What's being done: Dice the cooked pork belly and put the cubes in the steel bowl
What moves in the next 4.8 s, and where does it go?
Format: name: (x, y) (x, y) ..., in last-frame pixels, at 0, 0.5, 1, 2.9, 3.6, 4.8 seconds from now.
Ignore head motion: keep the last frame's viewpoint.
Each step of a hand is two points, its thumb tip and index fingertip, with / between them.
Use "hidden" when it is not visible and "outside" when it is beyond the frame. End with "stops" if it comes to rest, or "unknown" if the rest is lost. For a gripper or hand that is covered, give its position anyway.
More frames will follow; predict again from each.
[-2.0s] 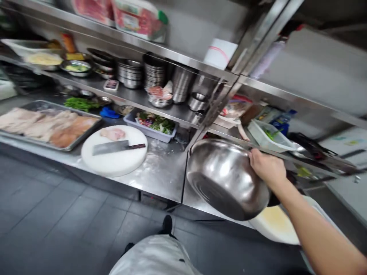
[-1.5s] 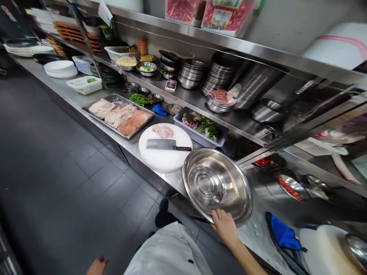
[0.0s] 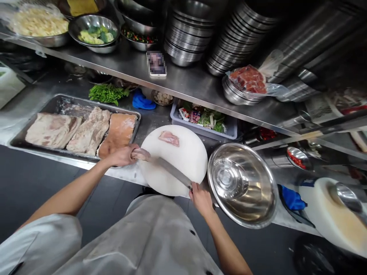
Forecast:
black-handled cleaver: (175, 173) (192, 172) (167, 152) (189, 163) (166, 157) (193, 169)
thick pork belly piece: (141, 154) (167, 163) (166, 167) (188, 149) (184, 150) (184, 150)
small pink pork belly piece: (169, 138) (169, 138) (169, 138) (169, 146) (167, 161) (169, 164)
left hand: (135, 160)/(140, 153) (160, 165)/(164, 158) (164, 165)/(165, 162) (166, 147)/(171, 145) (168, 170)/(169, 168) (168, 169)/(173, 160)
right hand: (192, 190)/(190, 185) (201, 196)/(199, 191) (179, 181)/(178, 176) (196, 184)/(196, 180) (185, 182)/(183, 178) (202, 190)/(202, 184)

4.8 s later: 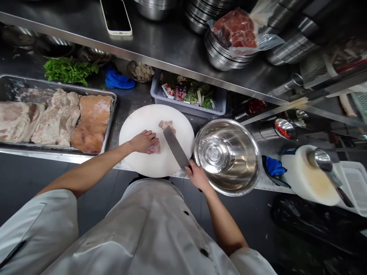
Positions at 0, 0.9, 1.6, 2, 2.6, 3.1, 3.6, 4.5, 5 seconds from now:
black-handled cleaver: (177, 149) (154, 136) (159, 150) (158, 146) (157, 156) (150, 148) (149, 141) (151, 168) (148, 158)
small pink pork belly piece: (154, 147) (154, 144) (153, 142) (150, 143) (146, 147) (144, 149) (141, 152) hidden hidden
left hand: (152, 152)/(158, 142) (157, 147)/(157, 145) (153, 147)/(153, 146) (149, 147)/(150, 145) (147, 149)/(148, 150) (144, 151)/(145, 150) (140, 155)/(144, 152) (126, 128)/(129, 122) (167, 129)/(171, 127)
right hand: (188, 168)/(187, 163) (170, 164)/(169, 160) (169, 167)/(169, 162) (171, 168)/(171, 163) (168, 177)/(168, 172) (163, 171)/(164, 165) (158, 163)/(160, 156) (168, 185)/(167, 180) (159, 174)/(158, 169)

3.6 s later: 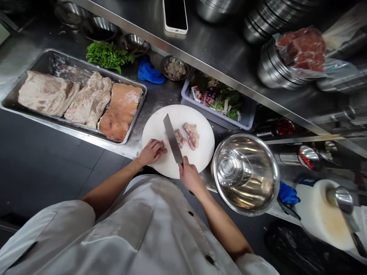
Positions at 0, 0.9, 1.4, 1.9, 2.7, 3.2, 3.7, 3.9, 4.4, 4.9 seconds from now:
black-handled cleaver: (173, 141) (170, 167) (168, 156) (194, 144) hidden hidden (202, 158) (199, 154) (184, 136) (183, 140)
thick pork belly piece: (192, 135) (192, 135) (196, 130) (158, 131) hidden hidden (162, 121) stops
left hand: (161, 151)/(164, 149) (156, 123)/(159, 118) (190, 131)/(194, 130) (170, 131)/(167, 126) unknown
right hand: (179, 164)/(181, 158) (185, 189)/(184, 182) (177, 175)/(176, 170) (199, 162)/(199, 159) unknown

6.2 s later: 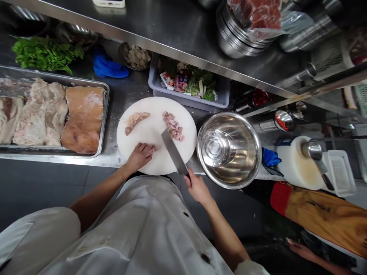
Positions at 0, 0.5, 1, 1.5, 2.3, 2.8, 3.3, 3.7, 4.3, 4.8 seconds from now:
black-handled cleaver: (175, 153) (175, 156) (167, 151) (159, 143) (157, 148) (163, 150) (163, 162) (164, 162) (173, 147) (156, 133)
thick pork belly piece: (136, 121) (136, 121) (136, 121) (136, 121) (136, 121) (136, 121) (136, 121) (136, 120) (152, 142) (153, 140)
left hand: (151, 153)/(153, 151) (158, 147)/(161, 146) (158, 147)/(160, 148) (156, 148)/(157, 149) (152, 151)/(154, 151) (148, 153)/(151, 150) (150, 154)/(152, 154) (131, 133)/(131, 127) (152, 149)/(156, 141) (153, 144)/(157, 143)
right hand: (185, 178)/(184, 170) (187, 182)/(187, 175) (179, 174)/(179, 168) (176, 175)/(176, 170) (175, 178)/(175, 173) (176, 175)/(176, 168) (174, 180)/(173, 174) (180, 181)/(178, 175) (184, 170)/(183, 164) (172, 156)/(171, 147)

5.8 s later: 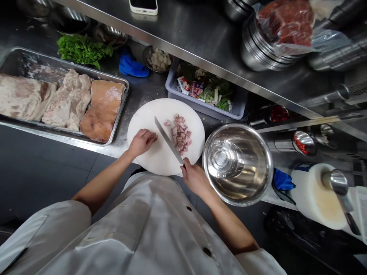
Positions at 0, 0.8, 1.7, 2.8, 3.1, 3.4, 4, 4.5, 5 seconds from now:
black-handled cleaver: (169, 141) (157, 143) (150, 147) (143, 140) (197, 164) (189, 167) (173, 157) (239, 195) (195, 163)
thick pork belly piece: (151, 138) (148, 142) (142, 149) hidden hidden hidden hidden hidden hidden
pile of diced pork cubes: (181, 134) (181, 134) (181, 134) (181, 134) (177, 134) (175, 138) (169, 129) (238, 154) (235, 155)
left hand: (151, 136)/(152, 135) (149, 143)/(152, 145) (143, 150)/(145, 150) (140, 145)/(141, 145) (166, 127)/(168, 117) (187, 133)/(190, 131) (177, 143)/(179, 136) (248, 155)/(251, 146) (167, 132)/(165, 130)
right hand: (182, 168)/(183, 162) (170, 164)/(170, 160) (164, 169)/(164, 165) (158, 164)/(159, 161) (193, 189)/(193, 190) (185, 183)/(185, 183) (171, 169)/(170, 167) (230, 215)/(225, 220) (199, 186)/(196, 186)

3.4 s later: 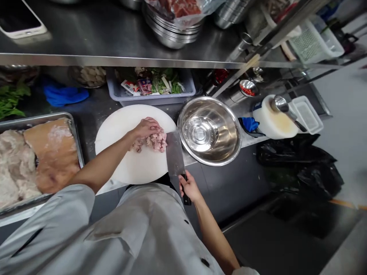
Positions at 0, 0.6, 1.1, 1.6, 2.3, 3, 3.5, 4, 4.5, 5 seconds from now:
black-handled cleaver: (175, 159) (157, 160) (223, 157) (178, 152) (161, 142) (176, 151) (171, 151) (157, 129) (152, 125) (153, 125)
pile of diced pork cubes: (153, 141) (142, 136) (210, 124) stops
pale cooked pork belly slab: (16, 168) (16, 168) (16, 168) (16, 168) (16, 168) (16, 168) (16, 168) (16, 168) (18, 169) (1, 177)
left hand: (158, 131)/(160, 128) (154, 146)/(152, 138) (213, 122)/(211, 114) (139, 141)/(137, 140) (161, 130)/(157, 123) (95, 144)/(98, 141) (100, 110)/(101, 108) (23, 175)/outside (28, 152)/outside outside
right hand: (178, 175)/(179, 175) (160, 171)/(160, 169) (223, 176)/(223, 183) (190, 170)/(190, 171) (168, 166)/(171, 165) (184, 170)/(186, 173) (177, 169)/(176, 168) (160, 146)/(166, 147) (155, 144)/(161, 145) (153, 144)/(162, 145)

